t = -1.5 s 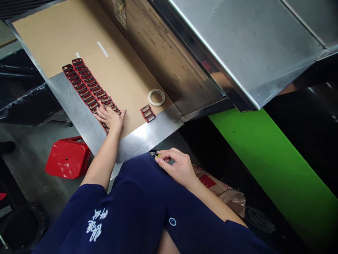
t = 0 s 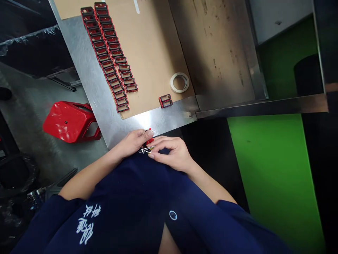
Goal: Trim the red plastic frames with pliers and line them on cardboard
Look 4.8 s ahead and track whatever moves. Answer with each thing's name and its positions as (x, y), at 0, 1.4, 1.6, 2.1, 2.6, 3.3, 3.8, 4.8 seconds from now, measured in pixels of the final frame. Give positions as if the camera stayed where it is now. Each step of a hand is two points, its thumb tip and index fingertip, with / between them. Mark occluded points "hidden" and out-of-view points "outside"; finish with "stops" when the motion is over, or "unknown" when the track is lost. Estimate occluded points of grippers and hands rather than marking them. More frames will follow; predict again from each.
small yellow-handled cutting pliers: (146, 150) (165, 156) (166, 155) (165, 156) (166, 153) (165, 143) (165, 148) (149, 149)
red and black plastic frame: (149, 140) (156, 150) (156, 150) (156, 150) (156, 147) (135, 96) stops
red and black plastic frame: (165, 98) (165, 98) (165, 98) (165, 98) (165, 98) (165, 98) (162, 91) (153, 139)
left hand: (151, 130)/(147, 144) (154, 160)/(161, 138) (155, 160)/(161, 138) (156, 163)/(163, 137) (154, 159)/(158, 133) (139, 99)/(127, 91) (160, 98)/(161, 98) (160, 126)/(155, 141)
right hand: (151, 156)/(154, 156) (162, 162)/(162, 164) (163, 162)/(163, 164) (162, 162)/(162, 163) (166, 158)/(167, 158) (167, 147)/(167, 147) (167, 151)/(169, 154) (150, 155)/(152, 155)

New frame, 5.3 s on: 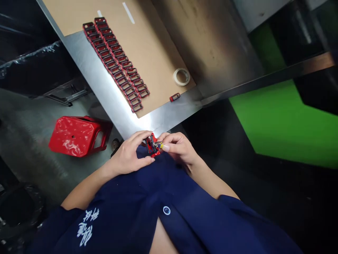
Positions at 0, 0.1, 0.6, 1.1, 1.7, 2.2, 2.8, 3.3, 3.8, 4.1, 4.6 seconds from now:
small yellow-handled cutting pliers: (158, 145) (127, 167) (99, 193) (103, 191) (112, 186) (113, 186) (144, 159) (161, 149) (149, 147) (131, 124) (112, 119)
red and black plastic frame: (152, 145) (119, 163) (55, 201) (72, 194) (91, 183) (99, 179) (134, 132) (153, 93) stops
red and black plastic frame: (175, 97) (175, 97) (175, 97) (175, 97) (175, 97) (175, 97) (175, 97) (175, 97) (176, 94) (127, 103) (107, 104)
left hand: (151, 160)/(153, 135) (129, 174)/(131, 150) (88, 222)/(75, 182) (99, 216)/(92, 177) (111, 204)/(108, 167) (113, 202)/(112, 165) (145, 143)/(139, 121) (147, 103)/(154, 100) (170, 102)/(174, 96) (115, 122)/(137, 94) (102, 125)/(122, 91)
right hand: (161, 150)/(161, 149) (129, 169)/(134, 166) (100, 199)/(95, 201) (97, 201)/(97, 200) (105, 195)/(109, 194) (109, 192)/(119, 196) (145, 164)/(149, 162) (162, 152)/(164, 154) (148, 150)/(146, 153) (129, 128)/(129, 130) (106, 123)/(107, 123)

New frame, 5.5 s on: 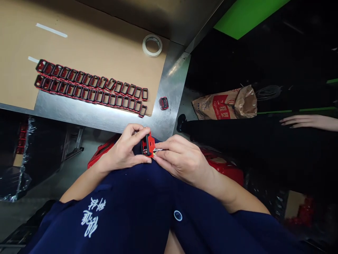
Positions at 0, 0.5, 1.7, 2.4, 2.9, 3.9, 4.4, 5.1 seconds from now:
small yellow-handled cutting pliers: (157, 150) (155, 151) (169, 139) (174, 95) (181, 123) (171, 152) stops
red and black plastic frame: (148, 145) (147, 144) (151, 93) (150, 94) stops
red and black plastic frame: (162, 104) (162, 104) (162, 104) (162, 104) (159, 108) (160, 148) stops
left hand: (152, 162)/(153, 128) (150, 163)/(150, 127) (153, 101)/(156, 90) (158, 104)/(159, 92) (166, 116)/(160, 98) (164, 164)/(163, 130) (164, 163)/(160, 129) (162, 167)/(155, 128)
right hand: (156, 156)/(158, 157) (155, 154)/(160, 159) (169, 143)/(170, 144) (173, 95)/(175, 98) (182, 124)/(180, 127) (167, 158)/(168, 158) stops

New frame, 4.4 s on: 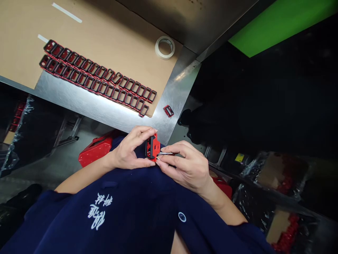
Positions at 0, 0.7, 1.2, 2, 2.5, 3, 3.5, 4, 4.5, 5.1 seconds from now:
small yellow-handled cutting pliers: (165, 154) (163, 155) (158, 159) (157, 151) (179, 141) (173, 147) (177, 154) (170, 156) (169, 156) (167, 154)
red and black plastic frame: (153, 147) (152, 147) (150, 149) (136, 140) (114, 116) (111, 113) stops
red and black plastic frame: (168, 111) (168, 111) (168, 111) (168, 111) (168, 111) (166, 120) (164, 133) (158, 148) stops
left hand: (155, 165)/(157, 130) (153, 168)/(152, 128) (149, 170)/(144, 139) (136, 160)/(132, 128) (116, 124)/(116, 114) (171, 112)/(175, 113) (165, 136)/(167, 122) (153, 161)/(168, 137) (153, 159)/(166, 133) (153, 159)/(164, 132)
right hand: (160, 159)/(160, 159) (158, 160)/(158, 161) (157, 163)/(160, 167) (158, 156)/(164, 152) (178, 144)/(182, 143) (173, 150)/(175, 151) (180, 159)/(180, 153) (175, 159)/(174, 154) (164, 160)/(166, 162) (161, 159)/(162, 160)

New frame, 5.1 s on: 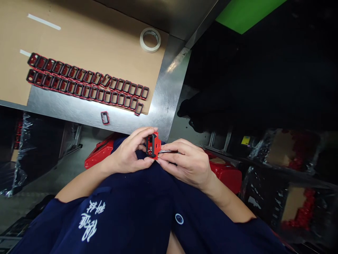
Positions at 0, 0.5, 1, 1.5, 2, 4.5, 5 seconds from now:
small yellow-handled cutting pliers: (164, 152) (162, 156) (162, 157) (159, 146) (155, 134) (159, 100) (159, 100)
red and black plastic frame: (154, 146) (154, 149) (151, 148) (135, 143) (132, 143) (109, 116) (109, 116)
left hand: (152, 158)/(158, 129) (152, 168)/(157, 135) (150, 166)/(153, 134) (137, 162)/(132, 129) (136, 162)/(129, 129) unknown
right hand: (159, 157)/(160, 158) (161, 161)/(161, 164) (162, 160)/(167, 166) (162, 152)/(166, 152) (158, 137)/(163, 137) unknown

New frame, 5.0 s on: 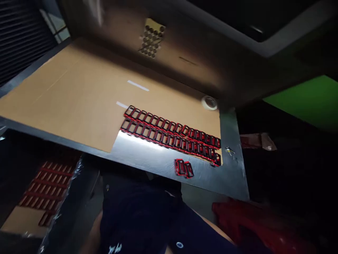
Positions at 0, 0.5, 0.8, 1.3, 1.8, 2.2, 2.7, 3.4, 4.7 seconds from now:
red and black plastic frame: (180, 167) (180, 167) (180, 167) (160, 181) (150, 202) (147, 213) (145, 213) (146, 210) (147, 214)
red and black plastic frame: (189, 169) (189, 169) (186, 161) (178, 199) (167, 206) (169, 208) (168, 212) (167, 214) (165, 214)

